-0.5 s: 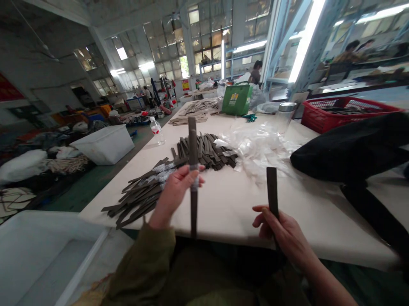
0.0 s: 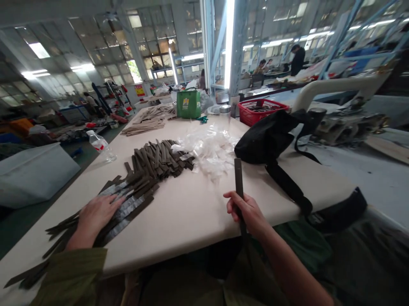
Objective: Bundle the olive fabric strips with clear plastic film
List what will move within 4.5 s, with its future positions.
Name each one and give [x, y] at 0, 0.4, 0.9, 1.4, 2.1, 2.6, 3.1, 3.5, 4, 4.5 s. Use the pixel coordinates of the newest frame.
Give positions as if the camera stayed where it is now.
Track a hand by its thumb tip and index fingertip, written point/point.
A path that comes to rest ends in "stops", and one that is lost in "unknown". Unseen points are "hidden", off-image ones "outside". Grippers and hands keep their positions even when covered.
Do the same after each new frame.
olive fabric strip: [242, 208] [240, 208] [239, 206] [223, 205] [222, 203] [216, 237] [211, 235] [207, 220] [207, 224] [203, 224]
clear plastic film piece: hidden hidden [201, 178] [207, 206] [190, 200] [188, 199] [178, 194] [203, 213] [208, 225] [203, 224]
left hand: [124, 195]/[122, 196] [209, 180]/[207, 174] [199, 179]/[199, 182] [200, 213]/[201, 214] [198, 207]/[199, 211] [189, 196]/[190, 197] [185, 200]/[187, 201] [200, 206]/[205, 204] [204, 211]/[211, 213] [199, 210]/[204, 211]
right hand: [232, 191]/[224, 197] [230, 193]/[224, 198] [228, 192]/[223, 198] [207, 196]/[206, 206] [208, 201]/[207, 213] [209, 238]/[208, 255] [211, 239]/[208, 250] [209, 227]/[208, 243] [207, 231]/[208, 247] [203, 230]/[205, 247]

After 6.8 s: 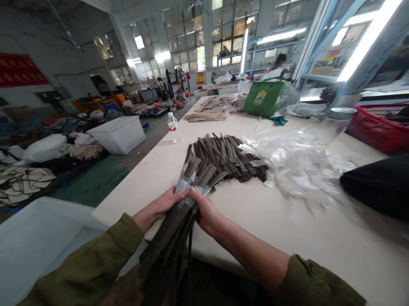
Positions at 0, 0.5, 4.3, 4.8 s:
bunch of film-wrapped olive strips: [182, 208] [171, 153] hidden hidden
left hand: [190, 188]/[193, 187] [173, 157]/[172, 150] [190, 164]/[187, 164] [215, 155]/[213, 157]
right hand: [190, 185]/[185, 187] [174, 163]/[176, 156] [252, 236]/[242, 228] [256, 241]/[246, 231]

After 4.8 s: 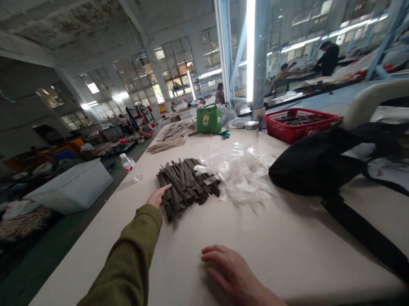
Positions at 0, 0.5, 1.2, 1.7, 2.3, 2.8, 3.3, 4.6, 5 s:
handful of olive fabric strips: [167, 191] [130, 182] [210, 241] [263, 265] [270, 288] [322, 271] [323, 274] hidden [312, 266]
clear plastic film piece: hidden hidden hidden hidden hidden hidden [240, 198] [203, 233] [203, 233]
olive fabric strip: hidden hidden hidden hidden [237, 256] [295, 251] [302, 254] hidden [291, 250]
left hand: [172, 185]/[173, 187] [143, 178]/[140, 180] [228, 253]/[225, 259] [248, 287]/[244, 262] [243, 265]/[240, 261] [232, 229]/[230, 234] [244, 209]/[244, 210] [124, 215]/[115, 216] [108, 208]/[108, 214]
right hand: [212, 272]/[202, 263] [212, 269]/[204, 264] [216, 252]/[210, 222] [245, 256]/[232, 248] [255, 286]/[253, 302] [294, 254]/[294, 270] [300, 250]/[295, 260] unknown

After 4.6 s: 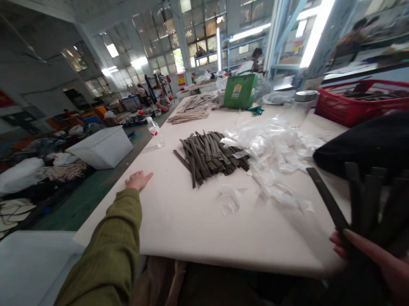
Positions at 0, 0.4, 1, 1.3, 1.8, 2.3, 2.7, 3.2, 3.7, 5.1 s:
handful of olive fabric strips: hidden [373, 251] [385, 262] [351, 244] [293, 217] [289, 188] [271, 185] [289, 194] [323, 290] [295, 270]
clear plastic film piece: [231, 200] [231, 200] [237, 194] [254, 191] [248, 194] [244, 196] [232, 206] [210, 197] [210, 208] [255, 246]
olive fabric strip: hidden [347, 232] [363, 241] [334, 227] [282, 206] [279, 177] [258, 177] [270, 187] [298, 291] [269, 264]
left hand: [151, 174]/[144, 174] [141, 163]/[141, 168] [233, 189]/[233, 191] [248, 192]/[245, 196] [238, 192]/[237, 192] [236, 216]/[237, 214] [220, 225]/[225, 225] [206, 207]/[208, 215] [206, 201]/[210, 204] [244, 231]/[245, 228]

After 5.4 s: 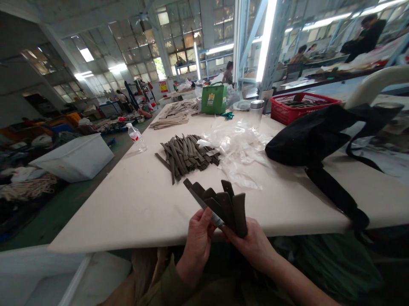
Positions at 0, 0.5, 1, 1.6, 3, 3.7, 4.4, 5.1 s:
handful of olive fabric strips: [235, 223] [232, 223] [291, 209] [298, 208] [370, 210] [324, 210] [251, 189] [240, 185]
clear plastic film piece: [216, 220] [211, 217] [146, 174] [144, 186] stops
olive fabric strip: [216, 220] [212, 219] [145, 177] [138, 192] stops
olive fabric strip: [163, 162] [163, 162] [163, 162] [166, 163] [318, 252] hidden hidden hidden
clear plastic film piece: hidden hidden hidden hidden hidden [230, 172] [230, 192] [225, 207]
olive fabric strip: hidden hidden hidden hidden hidden [304, 200] [239, 185] [226, 178]
left hand: [209, 205]/[212, 207] [212, 212]/[216, 212] [152, 175]/[151, 175] [180, 172]/[176, 177] [277, 258]/[279, 264] [229, 170]/[227, 174] [234, 196]/[231, 193] [226, 218]/[225, 224]
right hand: [225, 226]/[229, 238] [218, 226]/[224, 240] [272, 197]/[268, 201] [280, 199]/[275, 205] [359, 202]/[336, 197] [308, 200]/[289, 202] [236, 186]/[234, 187] [226, 184]/[227, 184]

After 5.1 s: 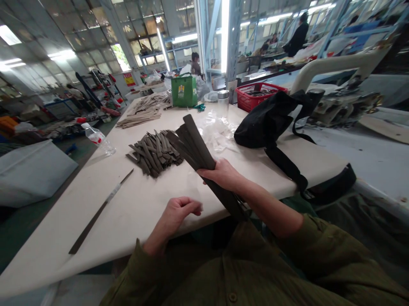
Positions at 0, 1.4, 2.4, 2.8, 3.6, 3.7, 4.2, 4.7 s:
handful of olive fabric strips: [210, 172] [208, 208] [213, 202] [210, 203] [227, 192] [238, 187] [258, 181] [251, 184]
clear plastic film piece: [199, 196] [174, 183] [185, 187] [192, 202] [143, 180] [129, 173] [120, 189] [120, 189]
olive fabric strip: [197, 167] [184, 196] [198, 200] [194, 203] [145, 186] [128, 182] [117, 198] [117, 198]
left hand: [201, 205]/[201, 211] [183, 189]/[184, 191] [197, 197]/[202, 198] [186, 190]/[189, 191] [150, 175]/[156, 172] [137, 170]/[138, 170] [195, 172]/[197, 168] [207, 169]/[208, 170]
right hand: [197, 173]/[199, 173] [204, 219]/[208, 225] [206, 211]/[209, 217] [203, 209]/[207, 216] [213, 188]/[211, 190] [225, 181]/[221, 178] [247, 171]/[243, 174] [240, 175]/[234, 177]

